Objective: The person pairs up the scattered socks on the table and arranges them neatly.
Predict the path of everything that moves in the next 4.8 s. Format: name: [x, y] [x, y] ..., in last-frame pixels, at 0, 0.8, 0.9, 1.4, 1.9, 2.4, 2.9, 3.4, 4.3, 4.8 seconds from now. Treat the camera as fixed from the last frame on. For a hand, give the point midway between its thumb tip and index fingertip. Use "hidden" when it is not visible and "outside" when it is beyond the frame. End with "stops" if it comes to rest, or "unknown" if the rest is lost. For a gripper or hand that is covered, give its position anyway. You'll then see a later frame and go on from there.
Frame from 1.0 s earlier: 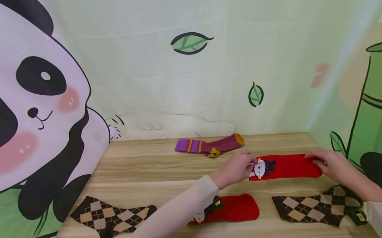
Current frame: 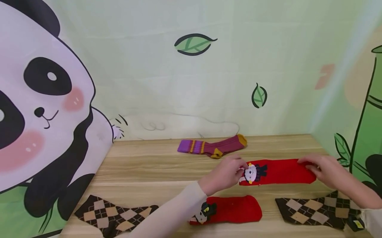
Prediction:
red sock with bunny design: [278, 172] [265, 176] [263, 176] [254, 179] [242, 183] [232, 187] [230, 190] [226, 199] [225, 207] [224, 209]
left hand: [239, 166] [226, 170] [225, 170] [216, 173] [204, 177] [194, 180] [192, 184] [189, 190] [189, 199] [191, 201]
right hand: [291, 161] [280, 166] [278, 166] [270, 168] [260, 172] [251, 175] [249, 178] [245, 185] [242, 192] [241, 195]

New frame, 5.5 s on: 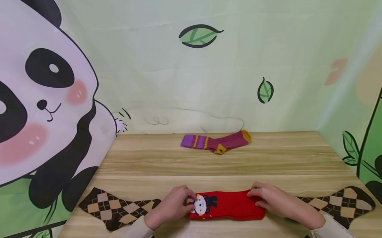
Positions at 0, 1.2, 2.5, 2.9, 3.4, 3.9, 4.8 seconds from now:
red sock with bunny design: [227, 205] [227, 205] [226, 205] [226, 205] [225, 198] [225, 185] [223, 168]
left hand: [194, 198] [198, 195] [199, 210] [199, 209] [199, 202] [199, 188] [196, 170]
right hand: [244, 194] [242, 194] [240, 208] [240, 208] [238, 201] [237, 187] [232, 169]

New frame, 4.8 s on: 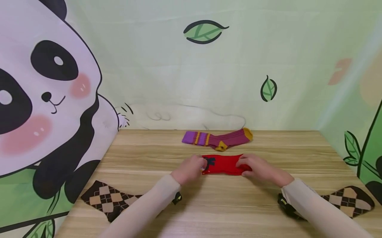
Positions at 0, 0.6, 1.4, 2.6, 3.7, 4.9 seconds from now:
red sock with bunny design: [224, 165] [222, 159] [221, 156] stops
left hand: [197, 166] [200, 162] [200, 158] [199, 156] [197, 154] [158, 155]
right hand: [233, 166] [232, 161] [231, 158] [230, 157] [219, 154] [190, 155]

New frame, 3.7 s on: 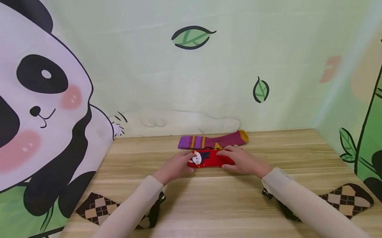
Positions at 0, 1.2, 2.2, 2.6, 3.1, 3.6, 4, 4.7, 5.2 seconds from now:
brown argyle sock: [110, 209] [110, 209] [110, 209] [110, 209] [110, 209] [110, 209] [110, 209] [117, 216] [116, 216]
left hand: [193, 159] [154, 163] [123, 175] [116, 180] [112, 187] [111, 188] [111, 190] [109, 194] [109, 193]
right hand: [215, 158] [186, 161] [161, 174] [154, 180] [147, 188] [142, 196] [143, 202] [145, 207] [145, 207]

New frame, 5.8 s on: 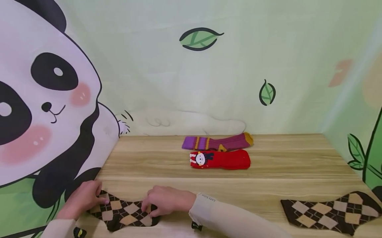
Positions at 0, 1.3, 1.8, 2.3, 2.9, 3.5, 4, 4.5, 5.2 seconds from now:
brown argyle sock: [121, 212] [117, 209] [117, 207] [119, 205] [126, 203] [141, 198] [156, 197] [171, 194] [189, 196]
left hand: [109, 191] [93, 185] [93, 182] [94, 180] [100, 178] [113, 176] [127, 177] [139, 178] [154, 181]
right hand: [148, 207] [144, 204] [146, 203] [148, 202] [157, 199] [172, 191] [187, 187] [203, 185] [219, 186]

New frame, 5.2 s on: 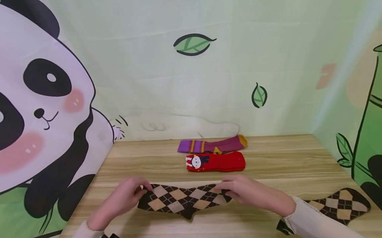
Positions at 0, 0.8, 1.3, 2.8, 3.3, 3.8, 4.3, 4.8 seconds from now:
brown argyle sock: [186, 200] [202, 203] [213, 205] [218, 210] stops
left hand: [150, 185] [165, 190] [175, 191] [182, 195] [182, 195] [182, 195] [186, 195] [198, 186]
right hand: [216, 188] [231, 186] [240, 187] [242, 193] [243, 193] [243, 194] [244, 186] [259, 173]

